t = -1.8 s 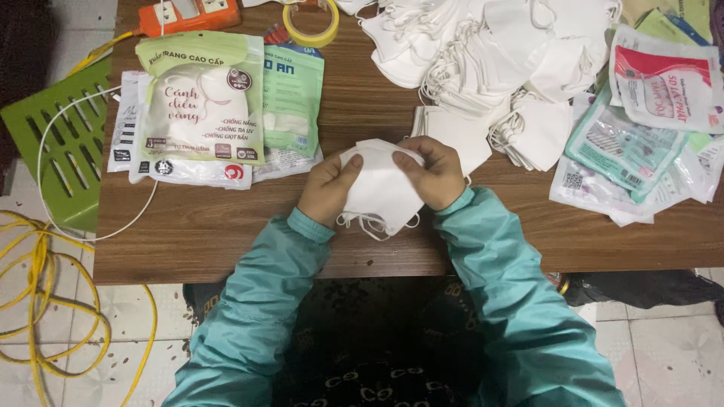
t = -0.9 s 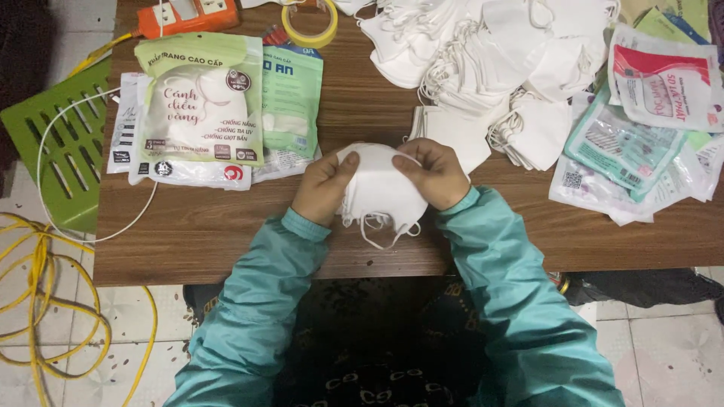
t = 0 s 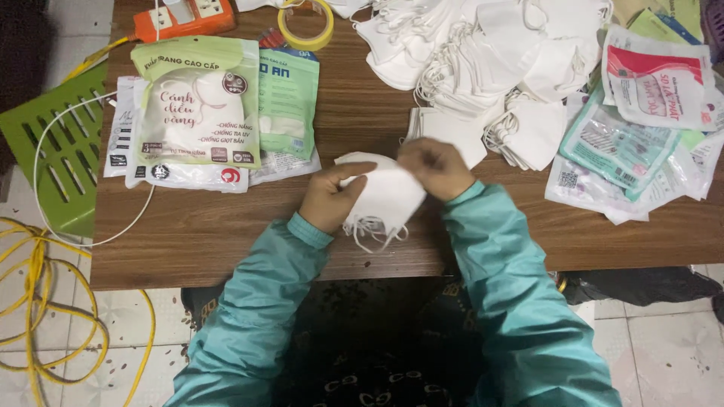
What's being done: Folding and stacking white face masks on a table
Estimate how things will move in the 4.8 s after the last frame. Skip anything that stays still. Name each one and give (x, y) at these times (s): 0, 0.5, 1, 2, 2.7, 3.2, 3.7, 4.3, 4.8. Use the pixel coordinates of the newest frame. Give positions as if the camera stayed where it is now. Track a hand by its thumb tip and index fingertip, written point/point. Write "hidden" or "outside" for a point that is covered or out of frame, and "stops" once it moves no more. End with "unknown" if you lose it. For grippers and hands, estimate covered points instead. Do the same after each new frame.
stack of white face masks: (379, 194) (366, 184) (358, 179) (370, 188) (370, 188) (360, 181) (370, 186) stops
white face mask: hidden hidden (440, 135) (376, 186) hidden hidden hidden hidden hidden
white face mask: hidden hidden hidden hidden hidden (434, 138) (392, 185) hidden hidden
left hand: (366, 178)/(372, 165) (361, 171)/(364, 161) (356, 166)/(355, 155) (354, 160)/(359, 160) (351, 158)/(357, 160) (345, 156)/(352, 155) (351, 154)/(363, 161) (355, 162)/(364, 166) (354, 163)/(362, 165)
right hand: (396, 157)/(398, 147) (446, 158)/(465, 119) (458, 123)/(463, 116) (438, 159)/(458, 122) (440, 158)/(462, 122) (452, 122)/(455, 117) (394, 159)/(397, 150) (413, 147)/(416, 141) (442, 159)/(462, 123)

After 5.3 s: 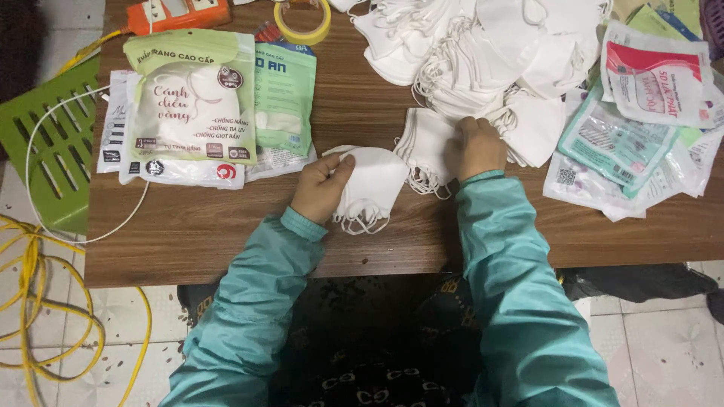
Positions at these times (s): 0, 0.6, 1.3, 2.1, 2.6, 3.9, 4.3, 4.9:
stack of white face masks: (369, 184) (357, 177) (375, 188) (366, 184) (361, 186) (384, 193) (380, 191) (356, 173)
white face mask: hidden (436, 130) (383, 186) hidden hidden hidden hidden hidden
white face mask: hidden hidden hidden (435, 139) (399, 172) hidden hidden hidden
left hand: (352, 157)/(360, 156) (344, 151)/(351, 150) (354, 156)/(362, 160) (350, 154)/(357, 154) (346, 148)/(354, 151) (365, 168)/(369, 161) (356, 171)/(352, 136) (349, 157)/(351, 150)
right hand: (453, 143)/(459, 128) (467, 112)/(472, 108) (393, 152)/(395, 144) (453, 129)/(458, 120) (410, 151)/(410, 145) (443, 155)/(455, 132) (445, 156)/(457, 134) (441, 124)/(445, 119)

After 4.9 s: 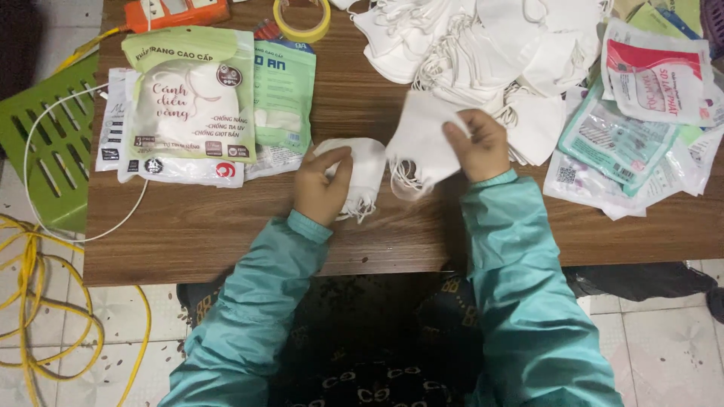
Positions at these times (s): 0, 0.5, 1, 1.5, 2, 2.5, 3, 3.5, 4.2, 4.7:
stack of white face masks: (355, 173) (377, 187) (378, 190) (390, 199) (379, 190) (370, 180) (381, 185) stops
small pile of white face masks: (433, 136) (433, 136) (423, 141) (466, 123) (453, 120) stops
white face mask: (428, 138) (383, 186) hidden hidden hidden hidden hidden hidden hidden hidden
white face mask: hidden hidden hidden hidden (462, 122) (427, 148) (389, 177) hidden hidden hidden
left hand: (348, 156)/(350, 149) (358, 160)/(360, 157) (360, 165)/(362, 162) (373, 174)/(376, 170) (355, 160)/(364, 152) (342, 146)/(351, 146) (353, 150)/(364, 148) (344, 148)/(350, 143) (349, 151)/(353, 144) (351, 151)/(355, 145)
right hand: (441, 124)/(445, 118) (410, 144)/(404, 142) (422, 161)/(447, 136) (484, 131)/(497, 101) (493, 117)/(498, 114) (451, 121)/(453, 113) (404, 147)/(407, 141) (436, 124)/(441, 121) (467, 133)/(485, 119) (475, 132)/(486, 119)

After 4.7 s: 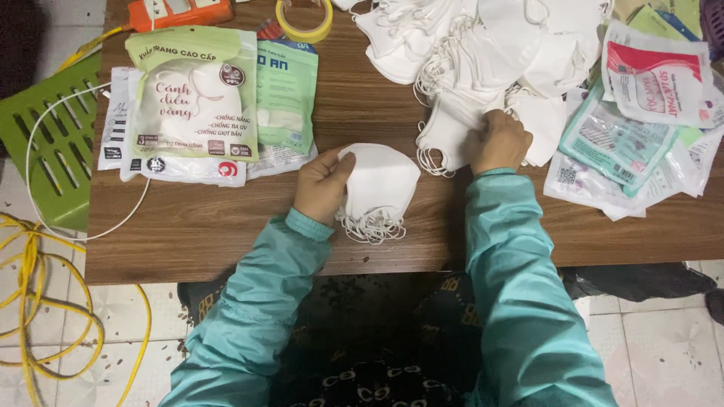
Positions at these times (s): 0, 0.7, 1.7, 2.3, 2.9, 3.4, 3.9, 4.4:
stack of white face masks: (378, 184) (375, 185) (384, 189) (382, 189) (382, 188) (385, 191) (378, 193) (384, 200)
white face mask: (462, 122) (437, 138) (388, 184) hidden hidden hidden hidden hidden
white face mask: hidden hidden hidden (458, 119) (395, 179) hidden hidden hidden
white face mask: hidden hidden hidden hidden hidden (449, 127) (442, 126) (387, 197)
left hand: (353, 152)/(357, 146) (348, 151)/(354, 146) (362, 159)/(366, 155) (360, 160)/(364, 156) (358, 157)/(362, 152) (366, 173)/(360, 145) (362, 175)/(370, 166) (363, 168)/(364, 168)
right hand: (476, 134)/(487, 121) (459, 125)/(470, 120) (466, 136)/(475, 116) (469, 128)/(477, 125) (407, 163)/(411, 154) (462, 131)/(479, 106) (465, 119)/(473, 109) (433, 187)/(435, 175)

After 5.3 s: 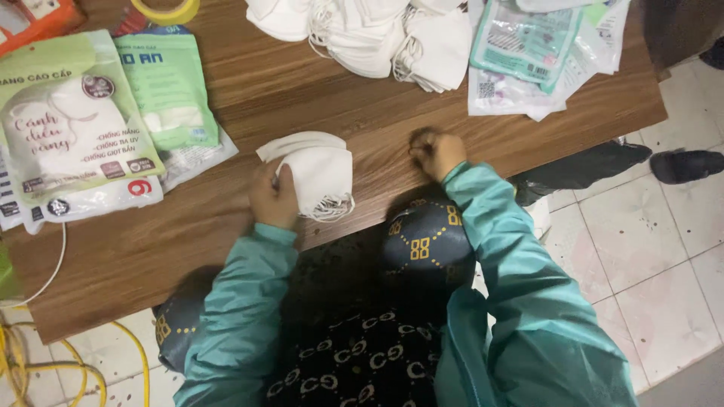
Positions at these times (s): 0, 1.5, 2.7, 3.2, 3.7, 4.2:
stack of white face masks: (315, 173) (296, 164) (201, 85) stops
small bunch of white face masks: hidden (263, 139) (282, 150) (282, 154) (287, 159) (289, 162)
left hand: (284, 162)/(286, 153) (218, 127)/(224, 121) (259, 132)/(260, 128) (252, 135)/(263, 126) (256, 134)/(264, 128) (266, 139)/(270, 128)
right hand: (408, 148)/(410, 142) (320, 175)/(314, 117) (300, 120)/(294, 87) (281, 123)/(279, 119) (291, 130)/(289, 123) (291, 132)/(290, 127)

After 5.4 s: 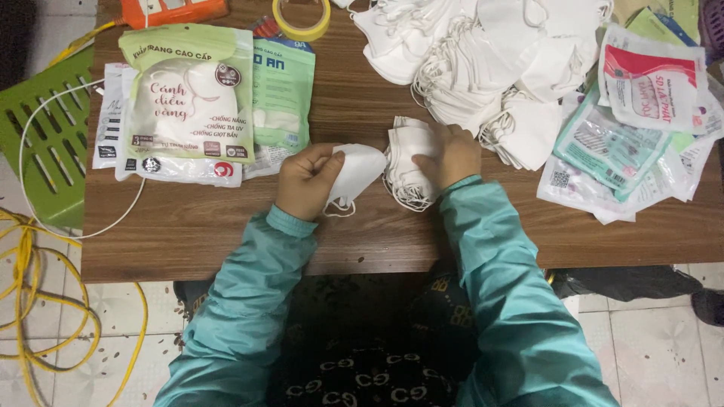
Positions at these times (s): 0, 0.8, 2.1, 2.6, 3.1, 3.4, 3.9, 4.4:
small bunch of white face masks: (355, 173) (370, 186) (360, 175) (352, 171) (373, 191) (350, 170) stops
white face mask: (421, 147) (386, 189) hidden hidden hidden hidden hidden hidden
white face mask: hidden hidden (420, 149) (397, 182) (379, 193) hidden hidden hidden
left hand: (339, 155)/(343, 149) (348, 157)/(352, 150) (344, 159)/(348, 147) (338, 155)/(343, 143) (356, 164)/(361, 153) (344, 157)/(346, 145) stops
right hand: (415, 160)/(430, 125) (388, 162)/(392, 153) (421, 160)/(431, 129) (406, 154)/(407, 144) (381, 166)/(383, 158) (423, 150)/(427, 129) (421, 161)/(433, 136) (426, 153)/(434, 143)

